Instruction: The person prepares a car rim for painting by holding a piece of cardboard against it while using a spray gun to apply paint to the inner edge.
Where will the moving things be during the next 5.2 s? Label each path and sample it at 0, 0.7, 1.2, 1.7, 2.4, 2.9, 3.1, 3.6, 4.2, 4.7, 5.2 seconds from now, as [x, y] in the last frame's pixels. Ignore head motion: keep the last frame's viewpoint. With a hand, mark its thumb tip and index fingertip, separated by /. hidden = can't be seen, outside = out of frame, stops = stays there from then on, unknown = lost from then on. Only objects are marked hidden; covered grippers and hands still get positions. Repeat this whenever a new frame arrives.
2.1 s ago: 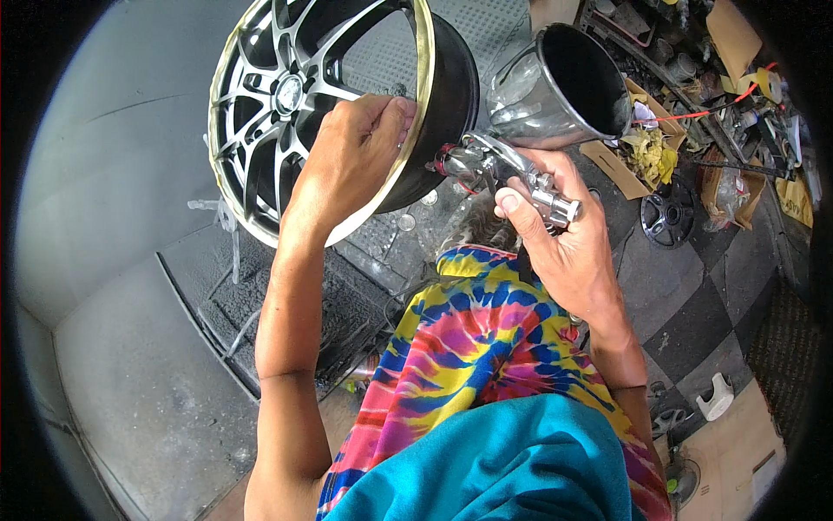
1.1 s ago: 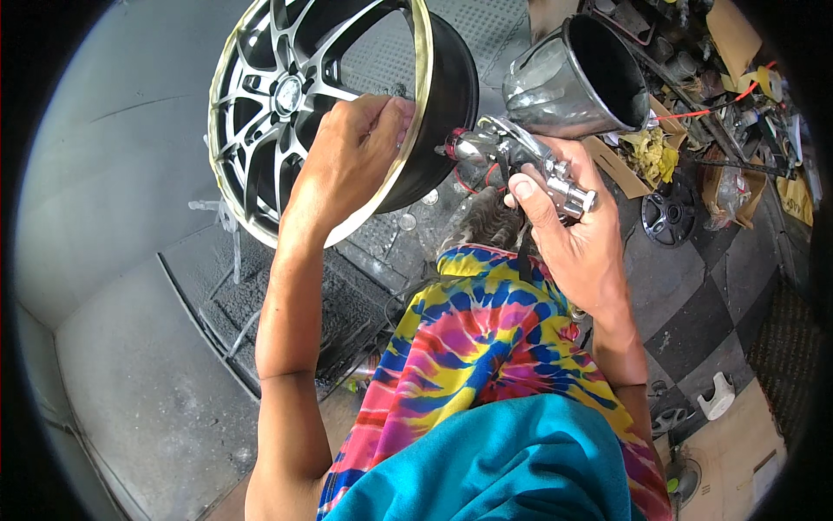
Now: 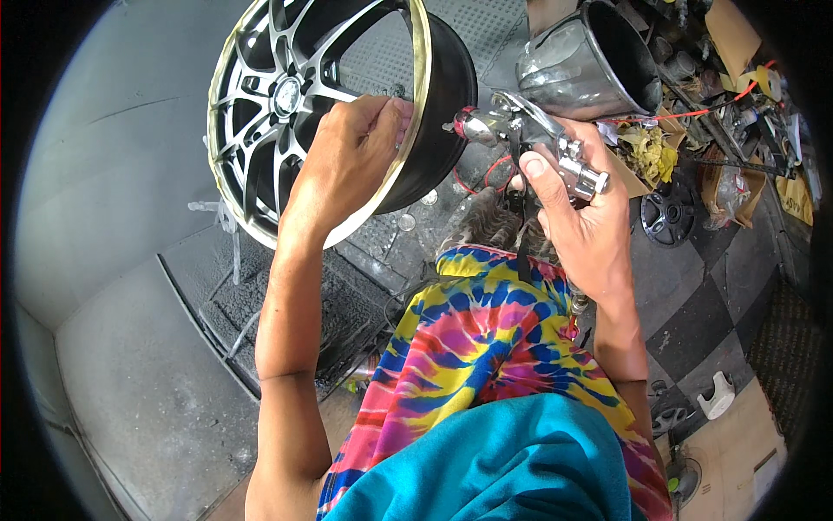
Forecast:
metal spray gun with paint cup: [536, 126] [557, 95] [551, 121] [528, 130] [518, 146] [536, 122] [541, 108] [535, 114] [515, 137] [497, 165] [522, 136]
left hand: [398, 106]/[407, 113] [404, 95]/[412, 95] [390, 105]/[404, 114] [398, 96]/[404, 108] stops
right hand: [526, 158]/[532, 132] [547, 122]/[552, 99] [541, 149]/[545, 122] [518, 159]/[523, 129] [507, 180]/[513, 147] [527, 150]/[533, 128] [531, 139]/[536, 118] [525, 146]/[532, 124] [505, 171]/[512, 142] [489, 199]/[495, 163] [513, 167]/[521, 139]

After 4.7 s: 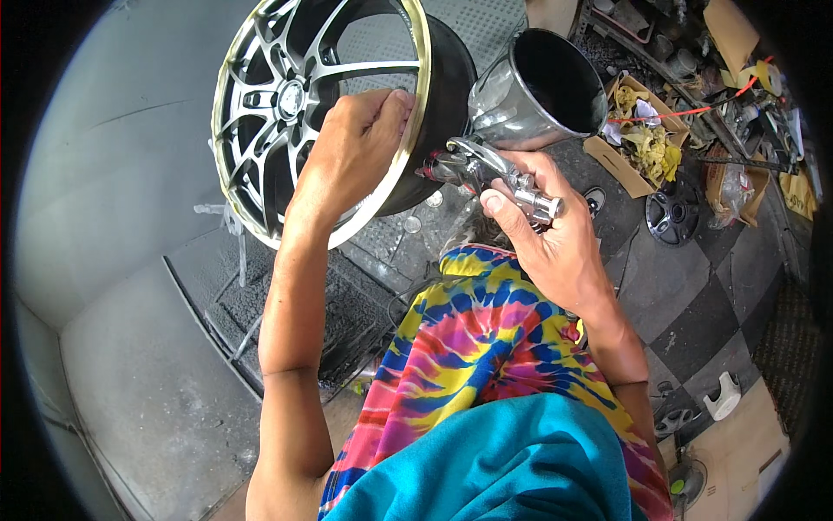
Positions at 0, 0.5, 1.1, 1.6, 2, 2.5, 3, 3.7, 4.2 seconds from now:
metal spray gun with paint cup: [495, 164] [519, 135] [541, 95] [547, 106] [527, 120] [525, 122] [519, 138] [536, 110] [537, 111]
left hand: [400, 93]/[407, 105] [399, 95]/[408, 107] [400, 95]/[407, 105] [387, 101]/[386, 108] [398, 88]/[394, 103] [398, 85]/[400, 100] [398, 81]/[404, 98] stops
right hand: [486, 198]/[492, 162] [510, 166]/[517, 138] [531, 124]/[537, 100] [540, 135]/[544, 112] [517, 149]/[522, 122] [514, 153]/[519, 124] [509, 171]/[514, 137] [526, 139]/[533, 116] [530, 140]/[536, 117]

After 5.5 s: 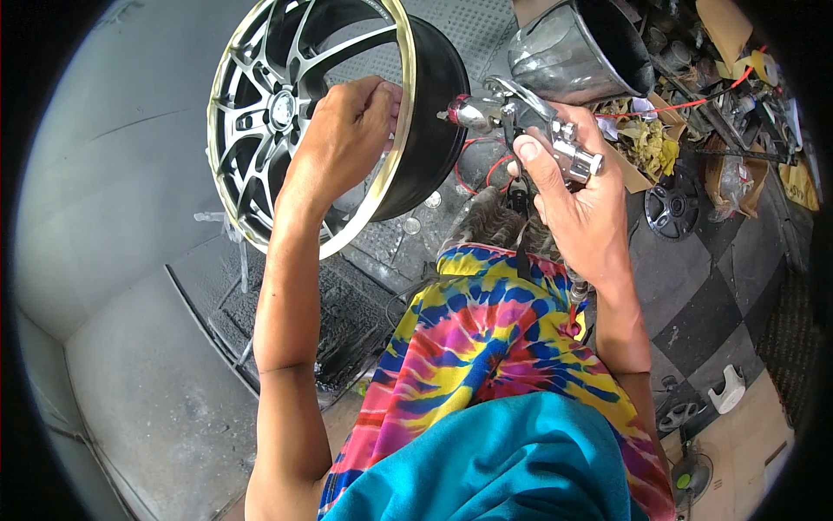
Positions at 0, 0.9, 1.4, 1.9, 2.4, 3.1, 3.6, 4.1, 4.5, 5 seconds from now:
metal spray gun with paint cup: [528, 112] [515, 126] [509, 150] [531, 118] [514, 121] [506, 134] [514, 113] [498, 133] [494, 145] [513, 112]
left hand: [388, 86]/[396, 102] [386, 73]/[397, 86] [397, 64]/[395, 71] [378, 98]/[385, 108] [391, 94]/[394, 113] stops
right hand: [518, 143]/[525, 121] [509, 155]/[516, 129] [499, 182]/[505, 149] [524, 148]/[528, 126] [508, 149]/[514, 124] [496, 168]/[502, 137] [505, 142]/[513, 116] [489, 165]/[496, 133] [484, 179]/[490, 147] [505, 140]/[512, 119]

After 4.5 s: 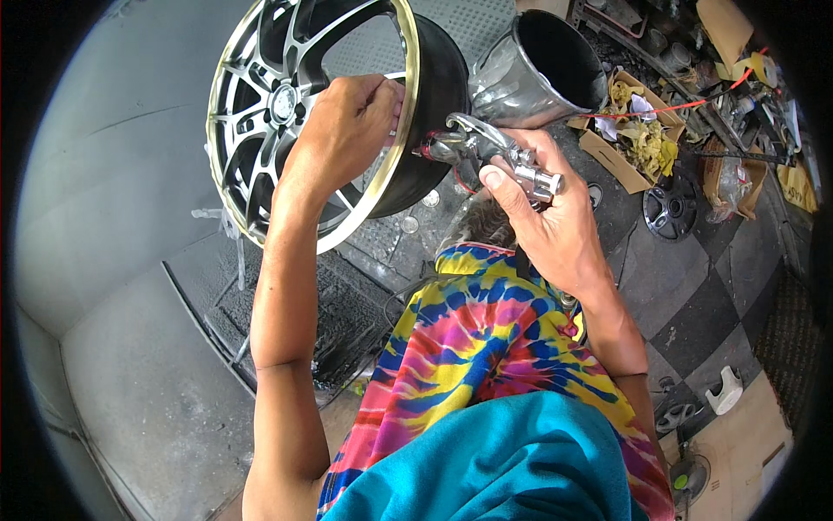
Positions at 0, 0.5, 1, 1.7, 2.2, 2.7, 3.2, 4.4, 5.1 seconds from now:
metal spray gun with paint cup: [495, 142] [514, 110] [533, 79] [510, 104] [504, 127] [515, 130] [514, 110] stops
left hand: [390, 88]/[395, 102] [390, 85]/[396, 106] [391, 83]/[398, 105] [391, 73]/[397, 97] [391, 66]/[400, 82] [371, 79]/[367, 84] [386, 98]/[392, 113] [393, 82]/[397, 104] [391, 85]/[398, 99]
right hand: [485, 177]/[491, 145] [506, 137]/[514, 117] [523, 103]/[529, 81] [502, 131]/[511, 110] [497, 157]/[503, 131] [507, 159]/[512, 135] [507, 138]/[513, 117] [509, 142]/[516, 121] [508, 145]/[514, 121]

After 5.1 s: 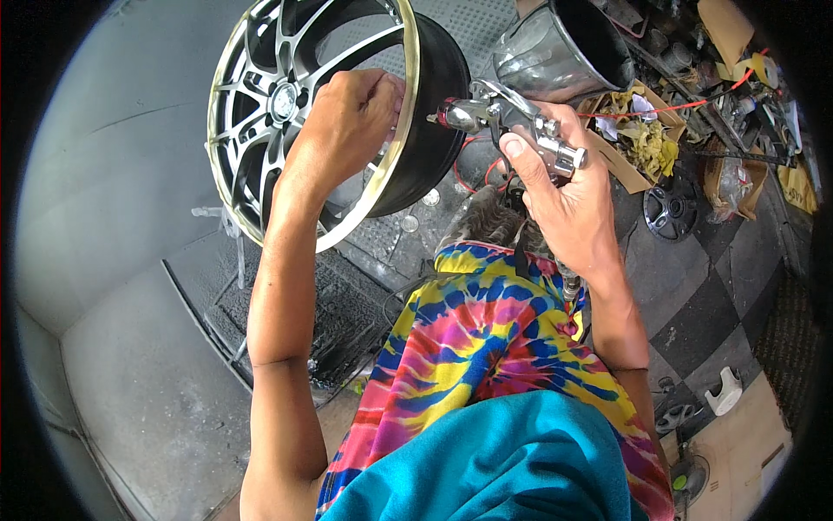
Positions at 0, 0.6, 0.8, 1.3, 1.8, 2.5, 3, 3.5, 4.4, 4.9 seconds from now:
metal spray gun with paint cup: [513, 113] [500, 142] [513, 124] [531, 83] [532, 79] [518, 96] [505, 125] [520, 105] [514, 122] [521, 116]
left hand: [390, 83]/[397, 96] [391, 79]/[396, 94] [392, 79]/[397, 96] [392, 78]/[399, 93] [389, 64]/[386, 71] [395, 72]/[397, 87] stops
right hand: [507, 142]/[514, 119] [491, 173]/[496, 142] [502, 156]/[508, 129] [521, 111]/[527, 87] [522, 104]/[530, 84] [509, 120]/[517, 100] [498, 155]/[505, 126] [511, 132]/[518, 112] [509, 151]/[514, 128] [512, 144]/[517, 123]

